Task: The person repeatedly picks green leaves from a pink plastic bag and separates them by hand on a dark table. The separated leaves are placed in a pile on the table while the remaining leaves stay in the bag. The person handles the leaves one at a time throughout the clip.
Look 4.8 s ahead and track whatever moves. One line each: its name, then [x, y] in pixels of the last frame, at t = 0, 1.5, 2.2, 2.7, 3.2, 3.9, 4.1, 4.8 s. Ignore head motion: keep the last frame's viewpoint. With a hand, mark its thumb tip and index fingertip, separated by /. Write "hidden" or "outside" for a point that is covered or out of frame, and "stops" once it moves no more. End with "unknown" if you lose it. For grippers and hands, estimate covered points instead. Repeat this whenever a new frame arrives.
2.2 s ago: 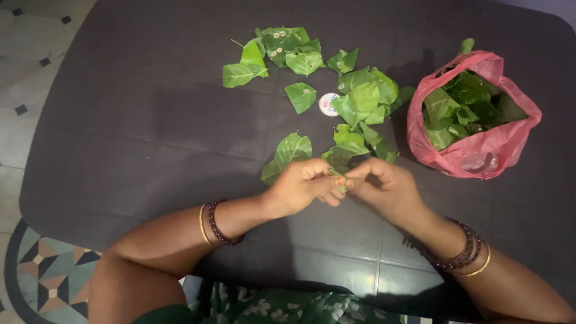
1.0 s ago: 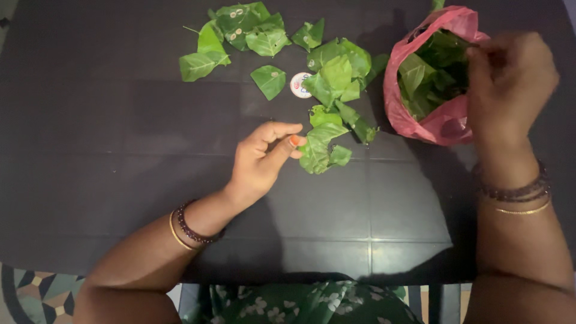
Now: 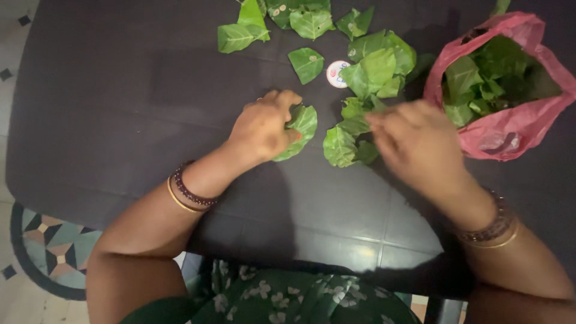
broad veined green leaf: [303, 124] [344, 163] [340, 176] [340, 168] [339, 170] [334, 161] [336, 162] [339, 158]
oval green leaf: [286, 153] [279, 137] stops
left hand: [298, 135]/[297, 102] [342, 157]/[340, 150] [331, 149]/[338, 149] [338, 147]/[347, 154] [337, 145]/[342, 158] [330, 139]/[338, 146] [332, 140]/[340, 147] [331, 140]/[341, 151]
right hand: [374, 128]/[378, 124] [354, 145]/[351, 138] [351, 155]/[337, 139] [351, 145]/[346, 141] [347, 157]/[347, 147] [343, 157]/[345, 143] [345, 150]/[343, 140] [347, 152]/[345, 143]

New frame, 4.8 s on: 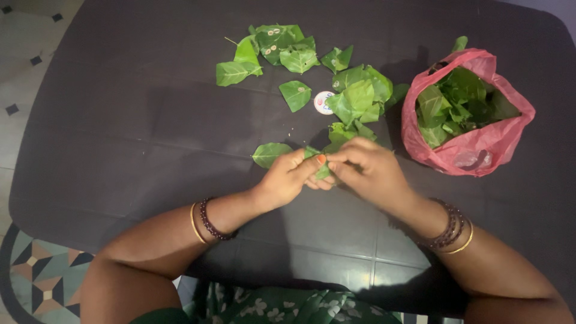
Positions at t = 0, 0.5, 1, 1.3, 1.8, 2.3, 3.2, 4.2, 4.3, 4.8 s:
broad veined green leaf: [320, 167] [321, 167] [312, 154] [317, 156] [323, 155] [321, 155] [325, 156] hidden hidden hidden
left hand: [318, 157]/[329, 168] [318, 157]/[328, 168] [321, 157]/[325, 169] [321, 158]/[332, 167] [317, 151]/[323, 162] [310, 152]/[320, 162] [314, 154]/[321, 157] [324, 167]/[328, 156] [325, 167]/[329, 157] [324, 193]/[331, 176]
right hand: [333, 168]/[331, 160] [332, 167]/[329, 156] [331, 174]/[333, 165] [331, 164]/[330, 156] [334, 167]/[338, 160] [330, 168]/[328, 155] [336, 165]/[328, 154] [449, 85]/[450, 84] [439, 93]/[436, 91] [417, 104]/[421, 105]

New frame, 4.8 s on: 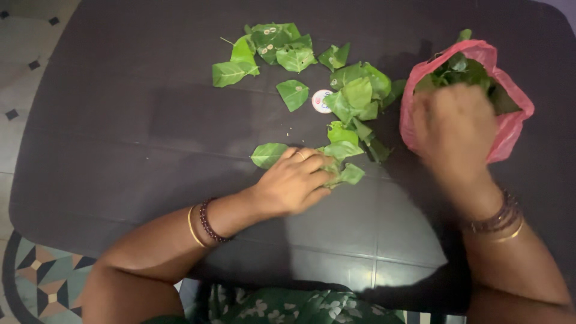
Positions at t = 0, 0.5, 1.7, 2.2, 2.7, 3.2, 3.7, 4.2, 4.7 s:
crinkled pale green leaf: [331, 172] [328, 163] [324, 163] [330, 168] [326, 180] [326, 174] [325, 176] [323, 169] [318, 165]
left hand: [326, 194]/[333, 178] [326, 181]/[324, 176] [321, 172]/[327, 171] [331, 176]/[327, 175] [325, 172]/[330, 174] [325, 166]/[329, 171] [326, 164]/[325, 174] [321, 163]/[321, 169] [319, 158]/[323, 168]
right hand: [418, 105]/[422, 106] [341, 188]/[344, 167] [340, 167]/[335, 154] [339, 172]/[337, 166] [339, 173]/[330, 162] [338, 167]/[330, 159] [335, 170]/[334, 164] [334, 166]/[327, 164] [332, 172]/[329, 162]

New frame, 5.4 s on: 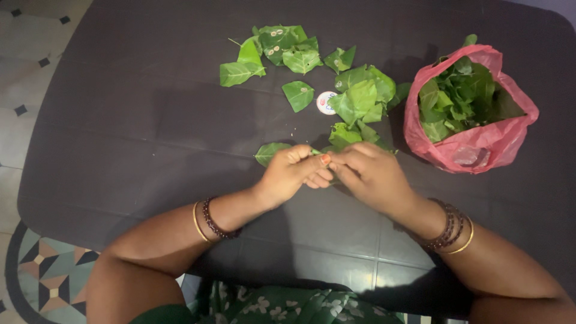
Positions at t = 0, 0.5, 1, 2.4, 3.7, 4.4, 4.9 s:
pointed green leaf: hidden hidden hidden [342, 154] [332, 160] [329, 151] [328, 154]
left hand: [324, 157]/[325, 166] [325, 160]/[327, 167] [319, 158]/[325, 160] [318, 156]/[323, 151] [338, 299]/[364, 289] outside outside
right hand: [335, 167]/[333, 158] [337, 163]/[336, 154] [337, 164]/[329, 154] [456, 106]/[456, 105] [328, 169]/[327, 155] [327, 154]/[328, 160] [326, 161]/[324, 167]

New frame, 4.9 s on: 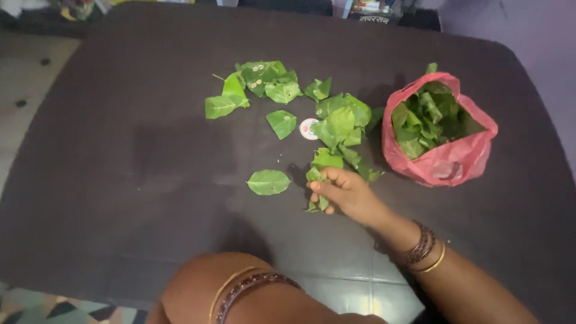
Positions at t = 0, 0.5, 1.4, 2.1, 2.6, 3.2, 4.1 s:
pointed green leaf: [316, 179] [316, 171] [328, 180] [318, 209] [312, 214] stops
left hand: outside outside [326, 207]/[317, 181] [320, 197]/[322, 204] [318, 197]/[322, 203] [319, 194]/[319, 207] [317, 191]/[320, 203]
right hand: [315, 186]/[313, 191] [317, 180]/[313, 185] [323, 194]/[325, 186] [331, 194]/[326, 190] [326, 200]/[322, 193] stops

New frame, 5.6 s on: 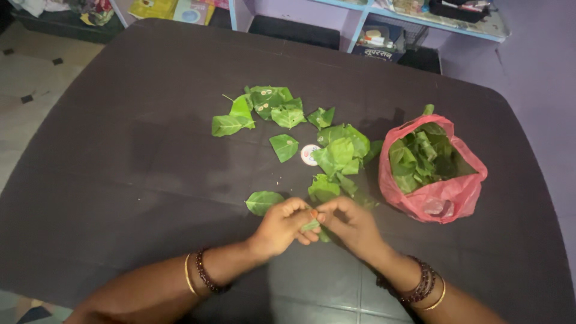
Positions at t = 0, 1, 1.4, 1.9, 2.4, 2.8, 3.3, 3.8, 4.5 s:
pointed green leaf: [311, 224] [316, 216] [321, 211] hidden hidden hidden hidden hidden hidden
small dark green leaf: [324, 237] [324, 237] [324, 237] [324, 237] [324, 237] [316, 231] [311, 225] [314, 227] [316, 233]
left hand: [313, 211]/[313, 218] [313, 210]/[315, 216] [312, 217]/[316, 209] [312, 217]/[317, 211] [305, 208]/[311, 200] [307, 238]/[311, 220] [306, 227]/[312, 197] [306, 230]/[311, 218] [317, 229]/[320, 225]
right hand: [321, 217]/[321, 214] [323, 223]/[324, 217] [339, 220]/[335, 212] [455, 150]/[456, 145] [440, 154]/[433, 148] [426, 159]/[426, 151] [319, 239]/[310, 216] [325, 231]/[327, 223] [326, 219]/[324, 212]

